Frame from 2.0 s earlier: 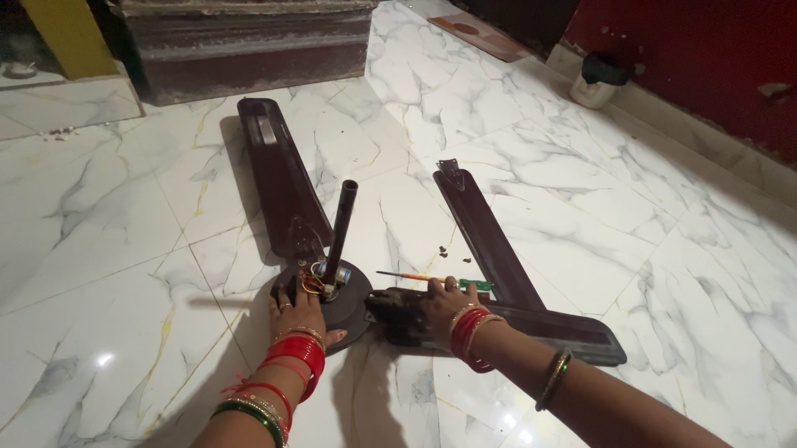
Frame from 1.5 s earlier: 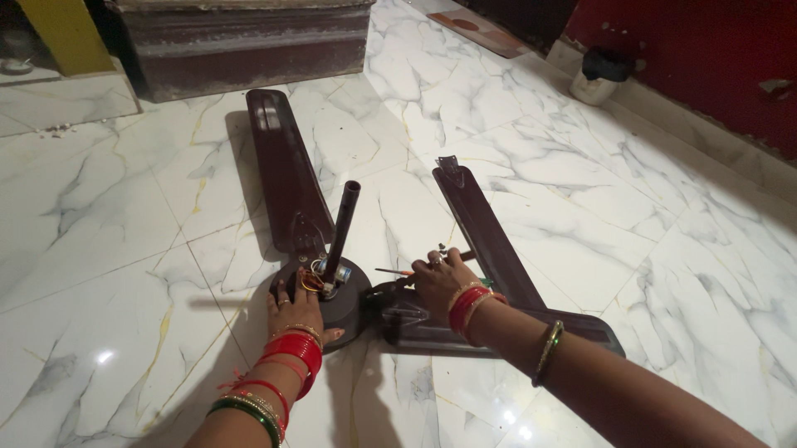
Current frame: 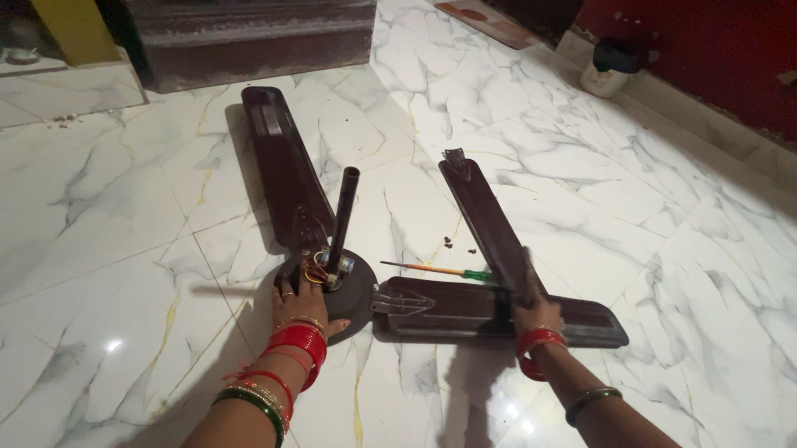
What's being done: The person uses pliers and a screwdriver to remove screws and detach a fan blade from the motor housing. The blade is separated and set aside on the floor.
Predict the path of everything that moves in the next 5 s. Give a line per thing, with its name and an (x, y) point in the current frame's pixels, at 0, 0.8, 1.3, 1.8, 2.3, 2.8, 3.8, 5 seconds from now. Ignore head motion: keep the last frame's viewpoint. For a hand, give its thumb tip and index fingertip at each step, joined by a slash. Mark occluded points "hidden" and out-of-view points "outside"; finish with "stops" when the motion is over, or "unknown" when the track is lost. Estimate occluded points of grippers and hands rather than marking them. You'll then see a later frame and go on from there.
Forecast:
metal pliers with dark handles: (532, 284) (602, 329) (585, 326) (576, 320) (576, 346) stops
dark brown fan blade: (498, 312) (491, 283) (489, 283) (487, 284) (493, 286) (501, 307) stops
right hand: (513, 303)/(524, 291) (572, 334)/(589, 342) (566, 329)/(578, 342) (554, 329)/(583, 323) (426, 280)/(429, 272) (373, 288)/(380, 283) (377, 288)/(386, 283) (374, 290)/(378, 277)

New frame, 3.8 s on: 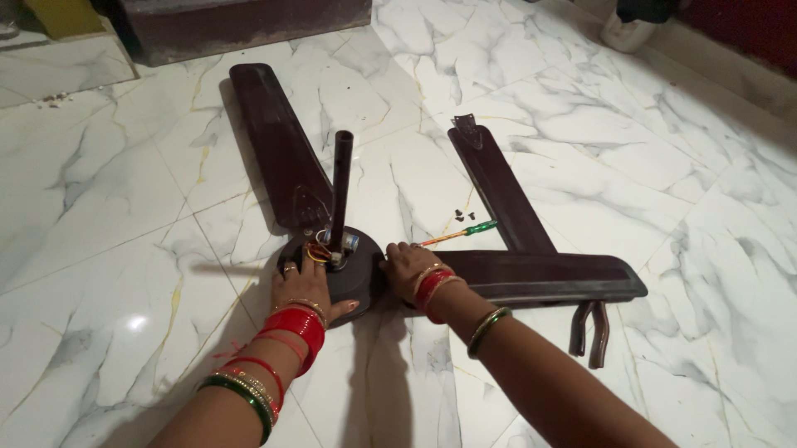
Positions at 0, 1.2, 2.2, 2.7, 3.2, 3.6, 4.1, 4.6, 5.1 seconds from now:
left hand: (355, 307)/(314, 251) (355, 308)/(314, 254) (348, 308)/(308, 257) (347, 306)/(311, 258) (339, 306)/(316, 264) stops
right hand: (382, 264)/(393, 258) (381, 266)/(384, 253) (384, 279)/(367, 258) (388, 272)/(381, 260) (378, 286)/(371, 273) (380, 281)/(384, 268) (382, 285)/(375, 272) (373, 288)/(371, 283) (374, 276)/(376, 263)

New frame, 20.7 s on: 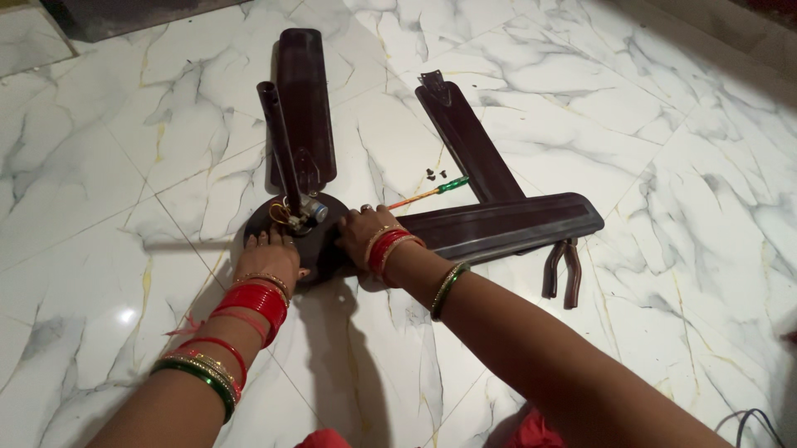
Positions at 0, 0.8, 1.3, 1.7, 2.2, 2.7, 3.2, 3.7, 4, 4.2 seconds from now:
left hand: (305, 272)/(282, 236) (303, 273)/(281, 235) (306, 274)/(281, 238) (307, 273)/(283, 237) (307, 273)/(283, 238) (311, 268)/(278, 254) (312, 239)/(282, 225) (314, 247)/(279, 226) stops
right hand: (338, 246)/(345, 226) (362, 262)/(340, 227) (370, 269)/(344, 226) (366, 263)/(345, 230) (368, 267)/(355, 236) (373, 239)/(363, 228) (428, 208)/(423, 210) (428, 210)/(424, 211) (423, 219)/(421, 221) (421, 216)/(421, 217)

